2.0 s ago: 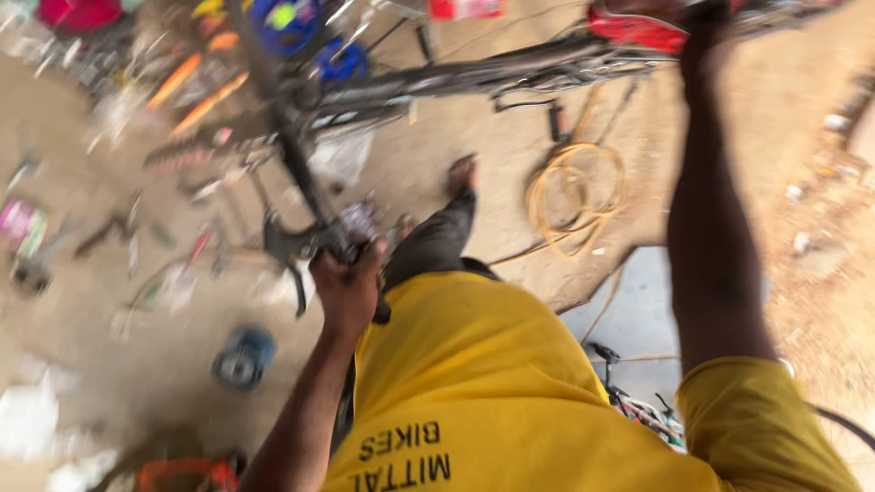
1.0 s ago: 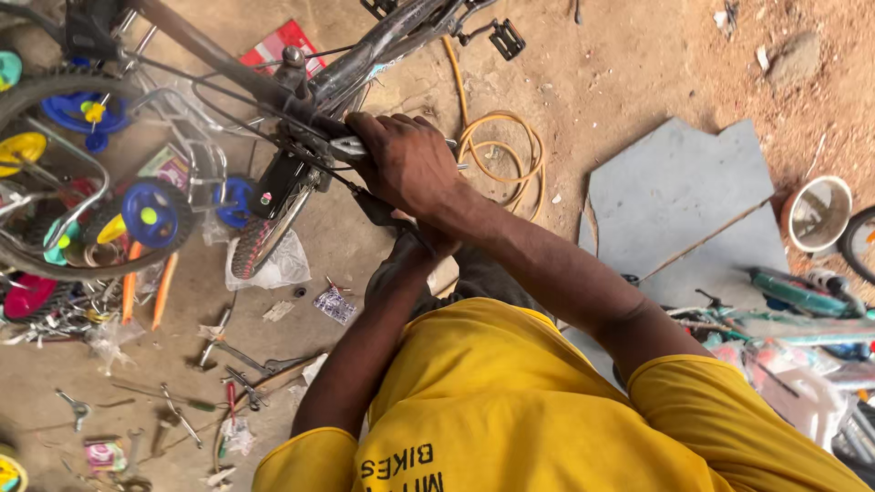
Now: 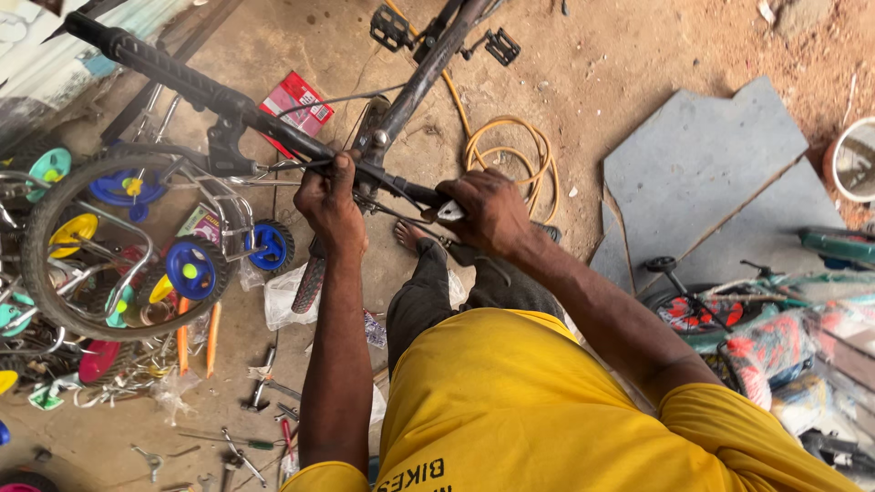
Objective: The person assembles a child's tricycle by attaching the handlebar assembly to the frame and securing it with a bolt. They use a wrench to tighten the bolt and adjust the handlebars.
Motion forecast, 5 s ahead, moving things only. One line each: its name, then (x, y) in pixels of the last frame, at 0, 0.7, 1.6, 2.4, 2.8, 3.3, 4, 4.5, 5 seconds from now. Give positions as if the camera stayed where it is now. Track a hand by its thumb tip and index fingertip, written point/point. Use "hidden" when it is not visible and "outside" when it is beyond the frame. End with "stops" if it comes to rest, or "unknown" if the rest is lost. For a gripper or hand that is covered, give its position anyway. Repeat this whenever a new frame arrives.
black bicycle: (410, 93) (454, 46) outside (533, 25) (520, 26) stops
metal pliers: (451, 210) (513, 147) (561, 92) (635, 111) (676, 94) (473, 220) (266, 351) (181, 478) outside
left hand: (343, 156)/(348, 152) (417, 72)/(418, 72) outside (438, 97)/(438, 108) (415, 170)/(415, 175) (445, 232)/(446, 231) (326, 367)/(308, 352) (239, 466)/(237, 462) outside
right hand: (430, 215)/(441, 195) (491, 149)/(504, 128) (552, 98)/(569, 92) (618, 106)/(612, 114) (651, 86)/(649, 85) (439, 239)/(427, 231) (237, 395)/(243, 387) outside outside

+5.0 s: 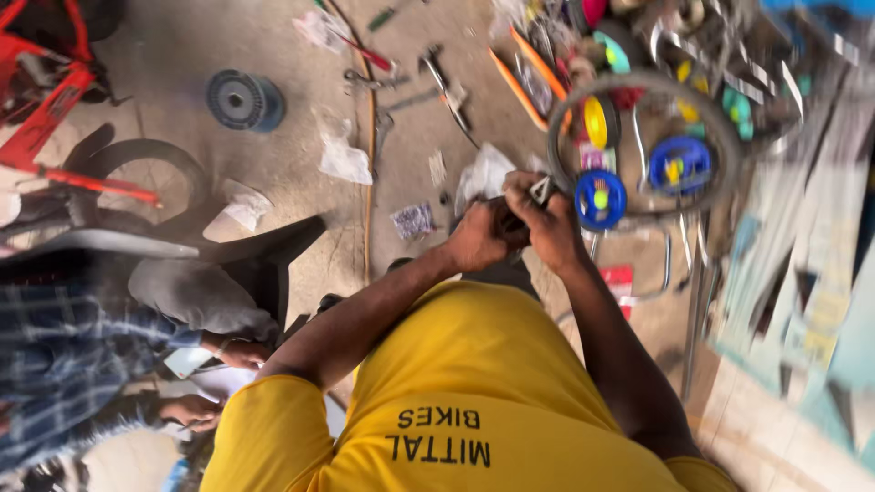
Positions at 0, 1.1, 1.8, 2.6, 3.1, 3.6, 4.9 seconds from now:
metal pliers: (537, 194) outside (388, 75) (163, 48) outside outside outside
left hand: (524, 237)/(522, 218) (553, 36)/(554, 10) (411, 84)/(403, 89) (179, 50)/(181, 52) outside outside outside
right hand: (513, 190)/(509, 184) outside (403, 72)/(411, 80) (152, 27)/(167, 27) outside outside outside

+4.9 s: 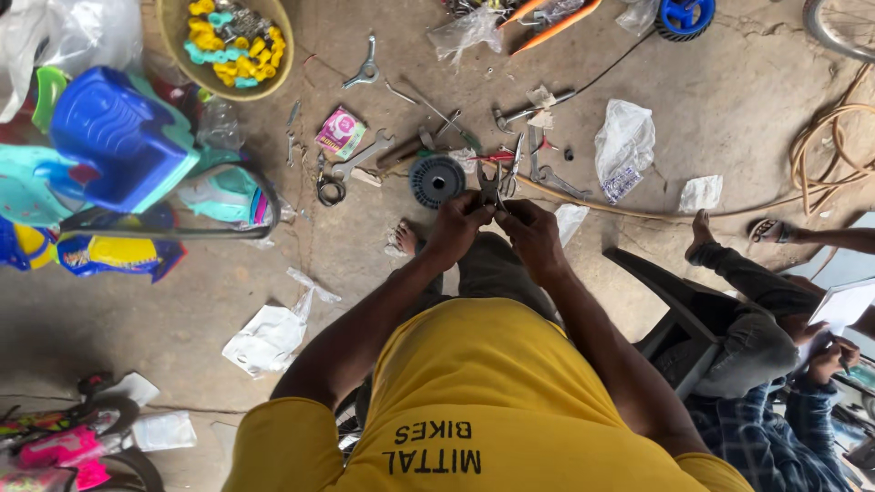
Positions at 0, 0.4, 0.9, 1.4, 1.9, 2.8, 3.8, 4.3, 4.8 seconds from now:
metal pliers: (488, 191) (506, 104) outside outside outside outside outside (411, 19) (396, 15)
dark blue plastic spool: (437, 180) (437, 180) (437, 180) (437, 180) (437, 180) (437, 180) (437, 180) (437, 180) (427, 150)
left hand: (489, 209)/(493, 209) (508, 134)/(508, 132) outside/(490, 0) outside outside outside (370, 5)/(370, 11) (408, 33)/(409, 35) (394, 31)/(393, 30)
right hand: (501, 212)/(498, 216) (519, 131)/(512, 135) outside outside outside outside (405, 14)/(405, 27) (429, 149)/(428, 146) (415, 166)/(409, 167)

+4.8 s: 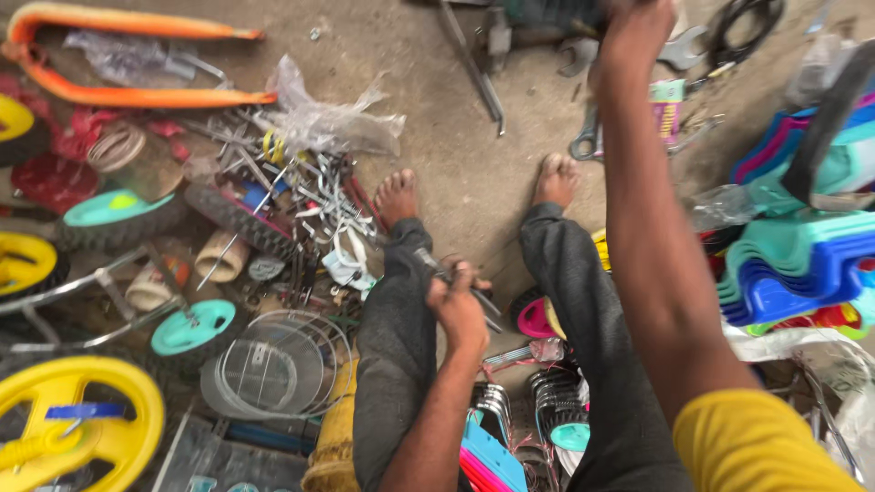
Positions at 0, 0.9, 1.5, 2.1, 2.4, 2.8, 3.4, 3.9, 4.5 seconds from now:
metal pliers: (448, 280) (407, 206) (366, 280) outside outside (113, 386) (98, 321) (54, 291) outside
dark blue plastic spool: (554, 11) (464, 301) (418, 420) hidden hidden hidden hidden hidden hidden
blue and yellow tricycle: (62, 430) (62, 430) (62, 430) (62, 430) (62, 430) outside outside outside outside
left hand: (465, 263)/(462, 259) (436, 204)/(428, 192) (377, 318)/(368, 294) outside outside outside outside outside outside
right hand: outside (470, 310)/(458, 296) (417, 223)/(392, 207) (274, 455)/(247, 431) (202, 461)/(158, 442) (165, 380)/(130, 351) (154, 323)/(138, 298) (115, 293)/(97, 267) outside

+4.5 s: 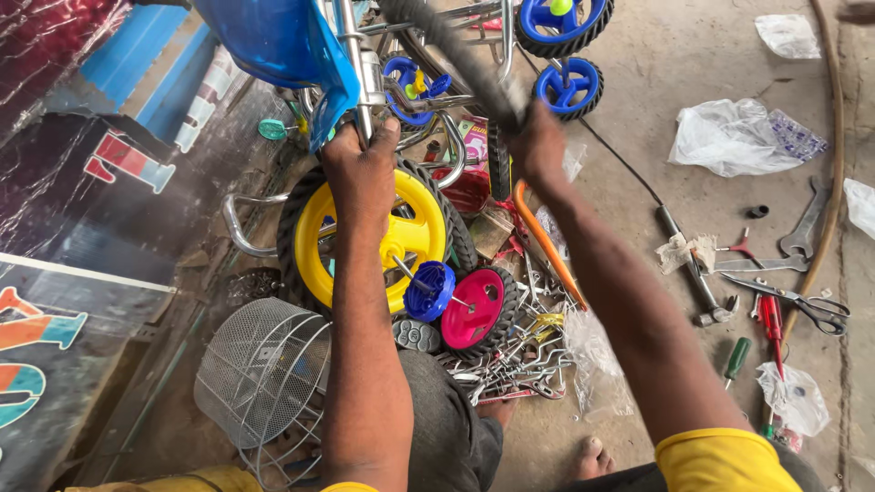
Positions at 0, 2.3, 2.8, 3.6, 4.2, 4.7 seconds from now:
metal pliers: (520, 107) hidden outside outside stops
blue and yellow tricycle: (349, 116) (802, 332) outside outside outside outside
loose black bicycle tire: (458, 57) (599, 73) stops
left hand: (392, 120)/(389, 140) (837, 309)/(789, 298) outside outside outside outside

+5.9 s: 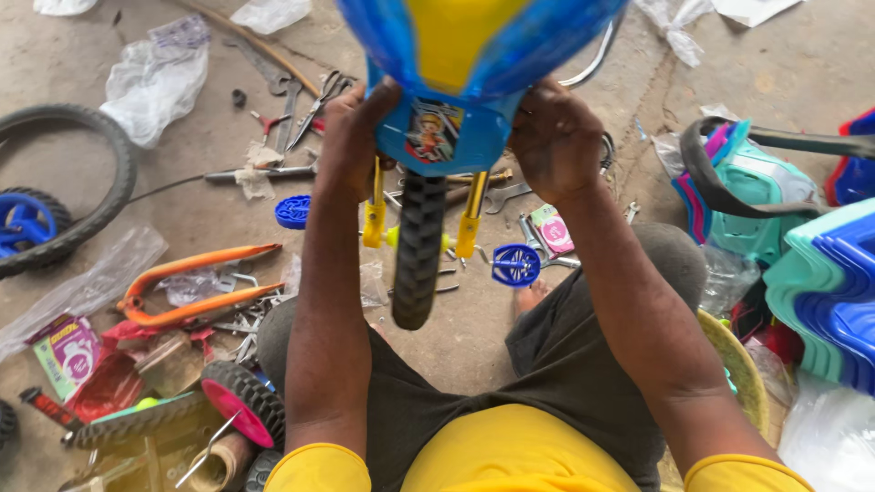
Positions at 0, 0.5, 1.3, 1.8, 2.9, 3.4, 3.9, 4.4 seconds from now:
blue and yellow tricycle: (444, 116) (444, 117) (439, 113) (418, 127) (370, 124) (361, 133) (363, 127) (356, 138)
left hand: (393, 83)/(401, 102) (383, 79)/(392, 90) (383, 86)/(394, 82) (405, 143)/(377, 106) (350, 178)/(342, 153) (341, 181)/(334, 157) (377, 159)/(335, 141) (362, 172)/(331, 163)
right hand: (543, 95)/(511, 80) (495, 106)/(494, 82) (513, 85)/(498, 84) (463, 102)/(460, 101) (369, 156)/(370, 153) (358, 162)/(358, 161) (367, 155)/(367, 154) (366, 181)/(359, 185)

